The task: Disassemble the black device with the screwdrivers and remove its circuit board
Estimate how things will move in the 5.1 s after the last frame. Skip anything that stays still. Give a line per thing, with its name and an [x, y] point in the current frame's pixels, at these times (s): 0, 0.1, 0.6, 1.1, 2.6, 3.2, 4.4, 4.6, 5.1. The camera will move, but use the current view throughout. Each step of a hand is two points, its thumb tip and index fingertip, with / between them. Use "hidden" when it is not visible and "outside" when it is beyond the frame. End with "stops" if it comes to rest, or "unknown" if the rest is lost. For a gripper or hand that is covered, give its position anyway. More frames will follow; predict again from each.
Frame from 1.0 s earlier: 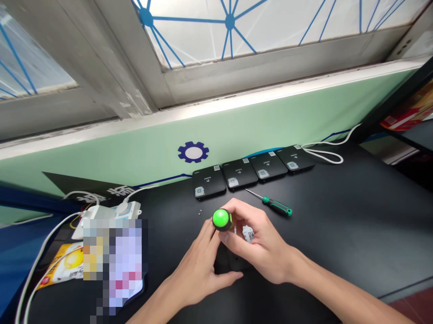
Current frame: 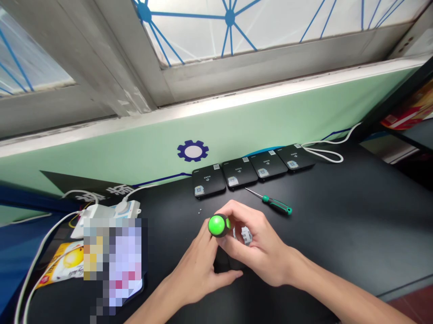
lime-green and black screwdriver: [219, 226] [218, 227] [217, 229] [219, 227] [221, 210] [228, 213] [233, 201] [238, 198] [242, 197]
left hand: [238, 268]/[236, 227] [238, 267]/[237, 228] [237, 268]/[237, 228] [238, 268]/[238, 230] [237, 269]/[235, 220] [237, 271]/[235, 221] [237, 270]/[234, 217] [236, 269]/[235, 217] [224, 241]/[226, 219]
right hand: [217, 241]/[215, 234] [217, 241]/[215, 234] [215, 241]/[213, 236] [217, 239]/[215, 234] [220, 221]/[219, 212] [214, 238]/[229, 210] [222, 218]/[227, 210] [226, 213]/[227, 203] [231, 208]/[230, 199]

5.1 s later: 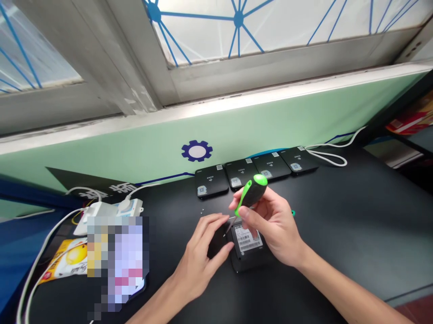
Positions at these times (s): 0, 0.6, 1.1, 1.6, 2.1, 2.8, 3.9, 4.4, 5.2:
lime-green and black screwdriver: [248, 198] [255, 192] [254, 190] [253, 192] [252, 191] [280, 178] [271, 185] [279, 185] [279, 185]
teal and black screwdriver: [293, 212] [293, 212] [293, 212] [293, 212] [293, 212] [293, 212] [293, 212] [274, 212] [284, 236]
tiny screw: [224, 236] [224, 227] [200, 213] stops
left hand: [227, 241]/[230, 219] [218, 233]/[226, 232] [197, 215]/[203, 216] [197, 212]/[199, 210] [196, 211]/[199, 209] [231, 252]/[235, 228] [240, 267]/[247, 231] [242, 269]/[240, 223] [233, 250]/[225, 214]
right hand: [237, 209]/[235, 200] [245, 198]/[243, 193] [243, 198]/[241, 194] [243, 201]/[241, 195] [241, 200]/[240, 196] [274, 188]/[269, 178] [274, 196]/[272, 195] [276, 207]/[274, 203] [291, 227]/[284, 239]

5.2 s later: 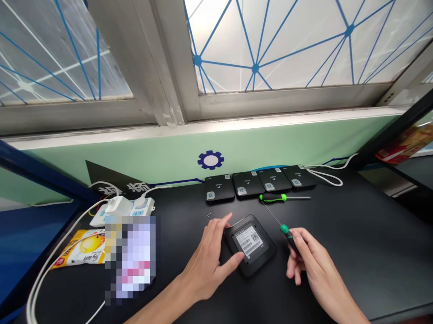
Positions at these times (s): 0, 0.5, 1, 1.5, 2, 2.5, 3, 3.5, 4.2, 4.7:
teal and black screwdriver: [286, 232] [286, 222] [268, 213] [268, 208] [296, 212] [294, 206] [291, 206] [294, 209] [302, 215] [305, 217]
black device with white label: [249, 244] [257, 249] [253, 251] [248, 245] [254, 241] [251, 238] [250, 235] stops
left hand: [238, 251]/[233, 217] [234, 250]/[238, 228] [242, 280]/[250, 229] [246, 271]/[247, 223] [248, 265]/[260, 228] [243, 265]/[256, 228] [246, 262]/[253, 223] [247, 259]/[253, 220] stops
right hand: [291, 232]/[285, 246] [291, 220]/[276, 227] [268, 211]/[257, 221] [260, 206]/[259, 209] [276, 198]/[273, 212] [278, 196]/[275, 215] [280, 195]/[280, 216] [283, 201]/[284, 217] [289, 205]/[289, 222] [288, 208]/[292, 225]

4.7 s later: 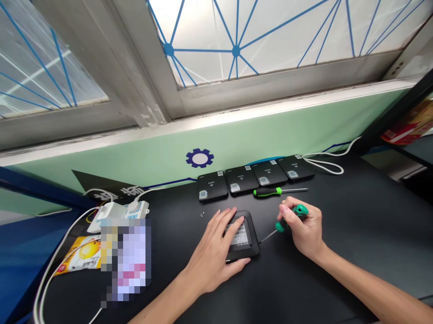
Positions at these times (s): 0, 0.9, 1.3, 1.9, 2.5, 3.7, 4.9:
teal and black screwdriver: [283, 224] [283, 236] [274, 234] [289, 232] [295, 256] [310, 273] [284, 243]
black device with white label: [239, 236] [237, 236] [238, 235] [237, 235] [237, 235] [242, 248] [236, 252]
left hand: [242, 256]/[245, 218] [241, 255]/[244, 218] [242, 255]/[245, 219] [243, 256]/[244, 219] [243, 255]/[244, 219] [240, 280]/[252, 229] [252, 290]/[252, 230]
right hand: [279, 205]/[283, 223] [273, 222]/[285, 242] [258, 220]/[278, 243] [286, 214]/[282, 226] [287, 255]/[291, 259] [301, 271]/[300, 279] [273, 243]/[286, 249]

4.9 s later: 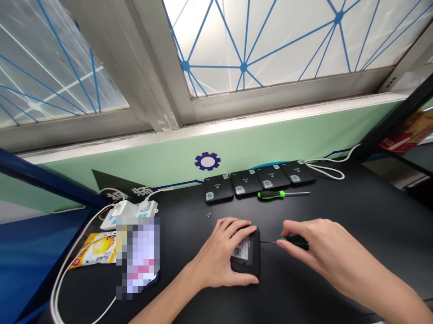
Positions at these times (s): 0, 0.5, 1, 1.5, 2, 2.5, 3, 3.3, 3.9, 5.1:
teal and black screwdriver: [288, 241] [287, 231] [282, 235] [278, 240] [280, 240] [286, 246] [290, 255] [286, 254] [273, 242] [285, 251]
black device with white label: [242, 250] [240, 249] [236, 254] [233, 256] [234, 252] [237, 259] stops
left hand: [257, 288]/[257, 230] [255, 284]/[258, 235] [248, 288]/[253, 244] [247, 294]/[250, 250] [256, 294]/[247, 249] [254, 296]/[250, 255] [253, 288]/[252, 251] [253, 286]/[251, 253] [256, 288]/[250, 254] [257, 289]/[253, 254]
right hand: [278, 240]/[290, 247] [277, 231]/[287, 237] [275, 236]/[280, 240] [271, 239]/[277, 244] [273, 241]/[277, 244] [280, 245]/[280, 246] [283, 257]/[284, 253] [275, 257]/[282, 260] [266, 244]/[275, 244] [276, 250]/[281, 255]

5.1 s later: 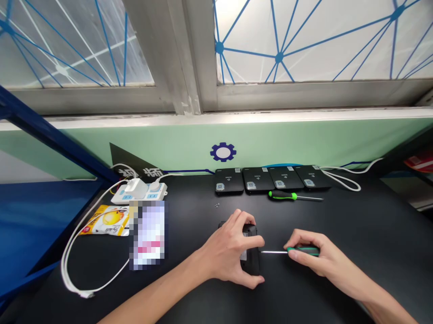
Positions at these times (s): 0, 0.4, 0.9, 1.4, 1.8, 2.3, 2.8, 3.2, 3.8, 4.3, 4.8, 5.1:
teal and black screwdriver: [294, 251] [284, 254] [294, 257] [298, 241] [299, 238] [299, 240] [296, 248] [296, 247] [288, 239] [298, 251] [302, 261] [302, 268]
black device with white label: [244, 248] [244, 250] [244, 249] [243, 234] [249, 241] [242, 238] [242, 235] [241, 234] [241, 236] [242, 235] [242, 235] [237, 241]
left hand: [260, 283]/[260, 249] [260, 283]/[261, 249] [262, 281]/[260, 247] [267, 239]/[256, 222] [253, 274]/[267, 232] [245, 268]/[260, 222] [247, 263]/[256, 221] [248, 263]/[252, 217] [248, 265]/[253, 220] [252, 264]/[253, 219] [254, 261]/[252, 217] [245, 235]/[238, 207]
right hand: [286, 248]/[289, 255] [278, 253]/[281, 257] [286, 252]/[288, 259] [292, 238]/[289, 242] [295, 237]/[290, 238] [294, 237]/[289, 240] [290, 243]/[287, 246] [290, 244]/[287, 248] [282, 242]/[290, 251] [295, 253]/[293, 249] [298, 261]/[298, 261] [299, 267]/[296, 264]

